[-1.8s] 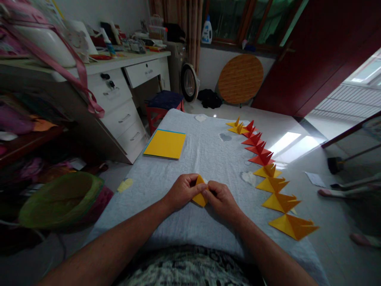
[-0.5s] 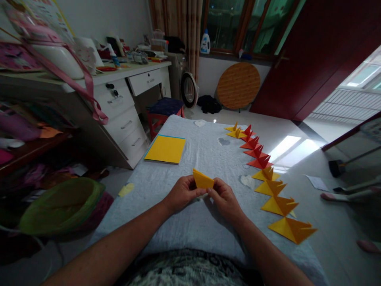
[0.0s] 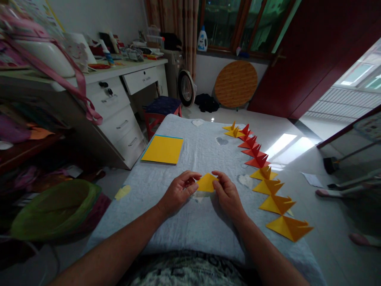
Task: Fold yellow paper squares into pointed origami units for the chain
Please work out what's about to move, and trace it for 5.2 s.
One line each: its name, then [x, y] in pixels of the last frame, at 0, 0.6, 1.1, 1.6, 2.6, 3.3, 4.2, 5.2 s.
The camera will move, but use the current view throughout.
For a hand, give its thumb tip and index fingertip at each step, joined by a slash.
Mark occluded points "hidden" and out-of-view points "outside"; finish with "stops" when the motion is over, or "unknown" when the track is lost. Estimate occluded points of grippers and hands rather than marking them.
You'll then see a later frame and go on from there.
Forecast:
folded yellow origami paper: [207, 184] [204, 189] [202, 190] [201, 187] [202, 188] [202, 191] [209, 182] [203, 183]
left hand: [198, 185]/[201, 177] [200, 190]/[204, 186] [198, 186]/[198, 188] [195, 183]/[193, 185] [193, 192]/[195, 193] [195, 185]/[205, 175] [196, 178]/[202, 179] [200, 190]/[203, 181]
right hand: [214, 182]/[212, 176] [211, 190]/[203, 185] [209, 186]/[205, 184] [210, 188]/[199, 186] [213, 186]/[207, 184] [207, 189]/[206, 190] [218, 190]/[213, 187] [211, 186]/[201, 182]

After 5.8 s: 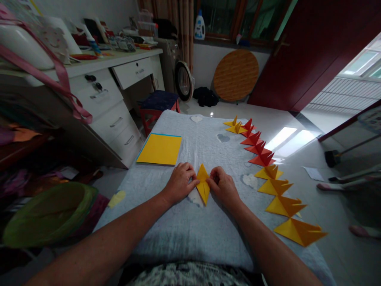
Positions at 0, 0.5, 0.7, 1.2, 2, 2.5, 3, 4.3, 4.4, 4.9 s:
folded yellow origami paper: [203, 184] [202, 184] [202, 184] [202, 183] [203, 184] [206, 189] [207, 184] [210, 189] stops
left hand: [198, 181]/[195, 182] [196, 179]/[195, 179] [198, 183]/[199, 183] [197, 190]/[196, 191] [191, 187]/[200, 175] [195, 191]/[208, 174] [202, 189]/[202, 186] [205, 194]/[204, 190] [205, 194]/[204, 189] [203, 189]/[204, 185]
right hand: [209, 180]/[209, 177] [208, 180]/[205, 181] [208, 181]/[204, 183] [209, 191]/[203, 187] [213, 186]/[207, 180] [212, 183]/[207, 181] [214, 184]/[210, 181] [210, 184]/[209, 183] stops

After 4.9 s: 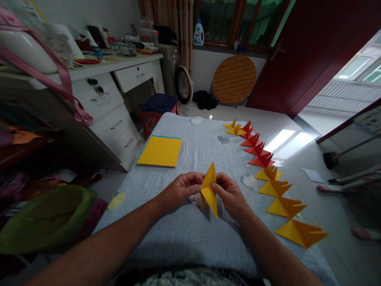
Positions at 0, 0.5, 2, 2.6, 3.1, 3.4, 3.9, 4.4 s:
left hand: [204, 189]/[205, 186] [205, 191]/[204, 180] [210, 195]/[204, 194] [205, 189]/[202, 189] [210, 199]/[202, 191] [206, 190]/[205, 187] [206, 191]/[205, 188] [207, 190]/[200, 186]
right hand: [210, 185]/[210, 182] [209, 184]/[210, 180] [207, 189]/[211, 186] [204, 192]/[207, 191] [203, 193]/[206, 191] [208, 191]/[211, 190] [208, 187]/[208, 187] [208, 188]/[208, 186]

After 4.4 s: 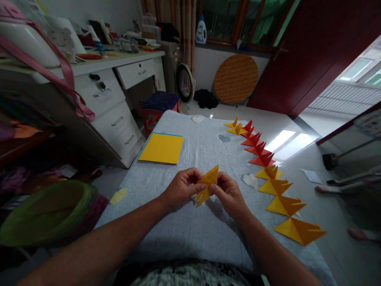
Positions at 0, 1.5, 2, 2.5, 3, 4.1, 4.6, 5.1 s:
folded yellow origami paper: [207, 185] [210, 186] [210, 187] [204, 189] [204, 194] stops
left hand: [208, 187]/[202, 183] [200, 187]/[210, 171] [207, 189]/[208, 191] [212, 190]/[207, 186] [214, 193]/[211, 192] [214, 192]/[209, 196] [213, 192]/[208, 196] [210, 192]/[209, 195]
right hand: [210, 185]/[209, 183] [211, 180]/[211, 170] [211, 178]/[209, 169] [208, 184]/[208, 187] [209, 184]/[209, 188] [208, 184]/[211, 188] [213, 184]/[215, 174] [216, 185]/[213, 185]

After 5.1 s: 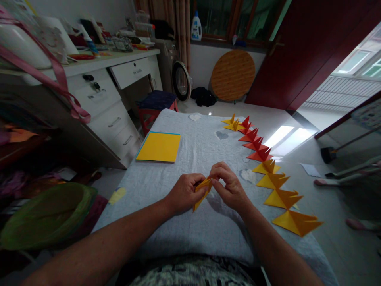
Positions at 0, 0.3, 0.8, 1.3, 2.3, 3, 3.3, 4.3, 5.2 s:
folded yellow origami paper: [203, 191] [203, 191] [204, 190] [206, 191] [206, 191] [206, 186] [206, 188] [204, 177] [199, 172]
left hand: [208, 189]/[207, 192] [210, 187]/[207, 193] [210, 186]/[208, 191] [212, 185]/[206, 194] [211, 184]/[204, 194] [210, 183]/[207, 187] [213, 185]/[210, 188] [208, 174]/[205, 178] [201, 166]/[200, 164]
right hand: [213, 181]/[210, 181] [216, 181]/[213, 182] [210, 179]/[211, 180] [212, 177]/[214, 180] [209, 176]/[211, 182] [213, 172]/[213, 174] [207, 177]/[211, 182] [202, 180]/[203, 183] [214, 185]/[207, 172]

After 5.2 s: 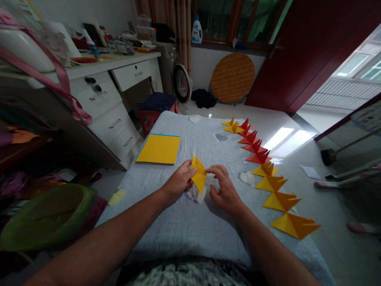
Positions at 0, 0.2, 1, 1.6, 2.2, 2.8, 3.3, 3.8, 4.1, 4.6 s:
folded yellow origami paper: [198, 174] [200, 178] [202, 187] [202, 185] [202, 185] [202, 186] [201, 186] [201, 186] [200, 187] [202, 173]
left hand: [200, 168]/[199, 166] [202, 172]/[202, 171] [196, 192]/[199, 186] [198, 182]/[195, 184] [198, 180]/[193, 181] [199, 182]/[203, 177] [195, 183]/[201, 172] [194, 183]/[196, 165] [198, 185]/[197, 162] [198, 174]/[199, 168]
right hand: [213, 187]/[206, 175] [212, 186]/[203, 179] [210, 189]/[201, 187] [207, 180]/[206, 185] [207, 178]/[208, 184] [205, 179]/[207, 182] [206, 181]/[206, 175] [209, 179]/[210, 179] [206, 184]/[206, 183] [204, 183]/[205, 172]

